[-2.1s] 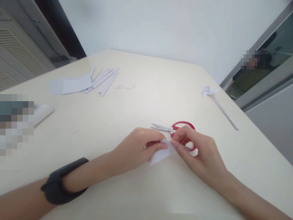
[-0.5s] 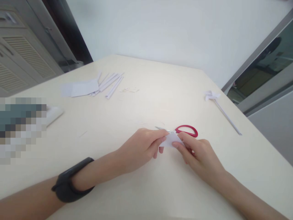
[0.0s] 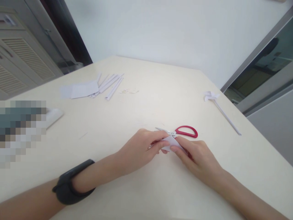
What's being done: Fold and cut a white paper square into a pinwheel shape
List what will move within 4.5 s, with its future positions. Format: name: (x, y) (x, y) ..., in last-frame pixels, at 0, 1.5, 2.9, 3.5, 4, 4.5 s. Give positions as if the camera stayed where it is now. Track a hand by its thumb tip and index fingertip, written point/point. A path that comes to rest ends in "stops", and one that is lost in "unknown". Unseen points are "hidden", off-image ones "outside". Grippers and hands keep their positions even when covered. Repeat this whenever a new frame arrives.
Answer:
white paper square: (170, 144) (169, 162) (175, 147) (172, 144) (167, 138) (166, 136)
left hand: (168, 142)/(171, 150) (167, 148)/(173, 138) (170, 150)/(177, 134) (172, 144)/(177, 135) (168, 134)/(173, 128) (164, 127)/(166, 128)
right hand: (173, 147)/(174, 153) (177, 148)/(193, 174) (179, 135)/(186, 153) (178, 134)/(182, 151) (177, 134)/(181, 150) (177, 140)/(176, 141)

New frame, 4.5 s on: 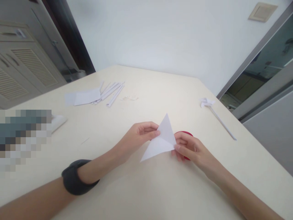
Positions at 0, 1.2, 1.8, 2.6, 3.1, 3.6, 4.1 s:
white paper square: (163, 141) (170, 172) (167, 169) (162, 169) (172, 150) (163, 144) (161, 138)
left hand: (162, 133)/(164, 134) (169, 158)/(166, 156) (168, 155)/(163, 159) (167, 151)/(167, 158) (164, 140)/(172, 134) (166, 139)/(169, 138) (164, 133)/(168, 134)
right hand: (173, 145)/(173, 146) (176, 148)/(168, 150) (172, 150)/(177, 155) (170, 150)/(176, 156) (184, 135)/(187, 144) (178, 140)/(183, 149) (171, 147)/(174, 157)

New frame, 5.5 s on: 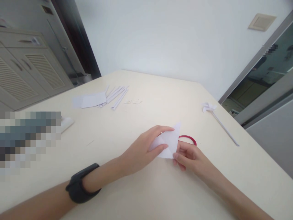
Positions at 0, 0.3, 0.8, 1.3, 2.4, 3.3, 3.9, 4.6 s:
white paper square: (168, 144) (167, 143) (170, 144) (163, 140) (165, 145) (168, 156) (171, 153) (178, 162)
left hand: (166, 144)/(175, 132) (174, 161)/(174, 130) (174, 156)/(174, 133) (163, 133)/(163, 133) (167, 138)/(168, 137) (166, 153)/(169, 149) (168, 148)/(169, 145) (167, 169)/(178, 156)
right hand: (171, 154)/(175, 159) (171, 156)/(176, 159) (172, 159)/(181, 159) (171, 157)/(177, 158) (171, 153)/(168, 150) (174, 153)/(172, 147) (176, 150)/(173, 147) (179, 151)/(176, 150)

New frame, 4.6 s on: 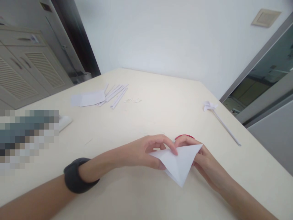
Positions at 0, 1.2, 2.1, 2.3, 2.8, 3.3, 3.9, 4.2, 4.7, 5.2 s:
white paper square: (179, 162) (173, 149) (174, 154) (173, 154) (170, 155) (167, 157) (171, 161) (172, 155) (186, 141) (179, 150)
left hand: (168, 169)/(179, 156) (166, 152)/(171, 148) (159, 159)/(184, 141) (160, 159)/(181, 141) (161, 153)/(173, 151) (163, 150)/(170, 152) (166, 155)/(171, 156) (170, 156)/(174, 145) (160, 136)/(165, 137) (158, 141)/(165, 143)
right hand: (180, 151)/(177, 149) (174, 149)/(173, 144) (177, 153)/(175, 151) (176, 153)/(174, 152) (175, 154)/(170, 147) (176, 157)/(174, 155) (175, 157)/(171, 157) (176, 156)/(170, 156) (183, 149)/(179, 151) (184, 147)/(179, 146)

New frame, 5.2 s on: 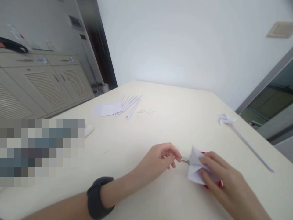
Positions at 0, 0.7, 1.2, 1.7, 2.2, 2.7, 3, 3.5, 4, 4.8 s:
white paper square: (199, 167) (201, 167) (181, 177) (191, 168) (187, 166) (190, 170) (190, 170) (190, 176) (193, 175) (194, 168)
left hand: (175, 155)/(182, 157) (175, 152)/(182, 154) (180, 158)/(184, 159) (187, 164)/(191, 163) (185, 159)/(184, 156) (186, 163)/(188, 163) (188, 160)/(188, 162) (189, 165)/(188, 165) (190, 176)/(192, 171) (189, 163)/(187, 164)
right hand: (204, 165)/(198, 162) (206, 168)/(199, 164) (191, 182)/(184, 176) (199, 173)/(192, 169) (192, 180)/(189, 163) (199, 168)/(200, 157) (196, 170)/(195, 172) (193, 169)/(192, 175) (198, 164)/(195, 166) (214, 155)/(195, 165)

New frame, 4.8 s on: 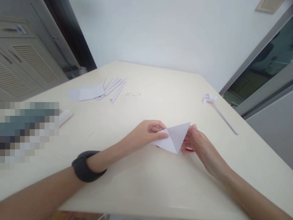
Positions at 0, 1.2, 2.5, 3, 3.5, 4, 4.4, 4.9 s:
white paper square: (174, 138) (170, 145) (170, 141) (170, 139) (171, 137) (172, 135) (176, 135) (176, 134)
left hand: (169, 134)/(169, 136) (173, 140)/(170, 140) (170, 136)/(169, 136) (167, 130)/(175, 129) (170, 131)/(165, 135) (170, 132)/(167, 135) (175, 150)/(176, 125) (170, 132)/(175, 130)
right hand: (190, 125)/(175, 136) (174, 140)/(180, 147) (175, 142)/(180, 151) (180, 134)/(184, 152) (176, 140)/(174, 151) (175, 139)/(177, 147) (176, 134)/(174, 137) (175, 136)/(174, 138)

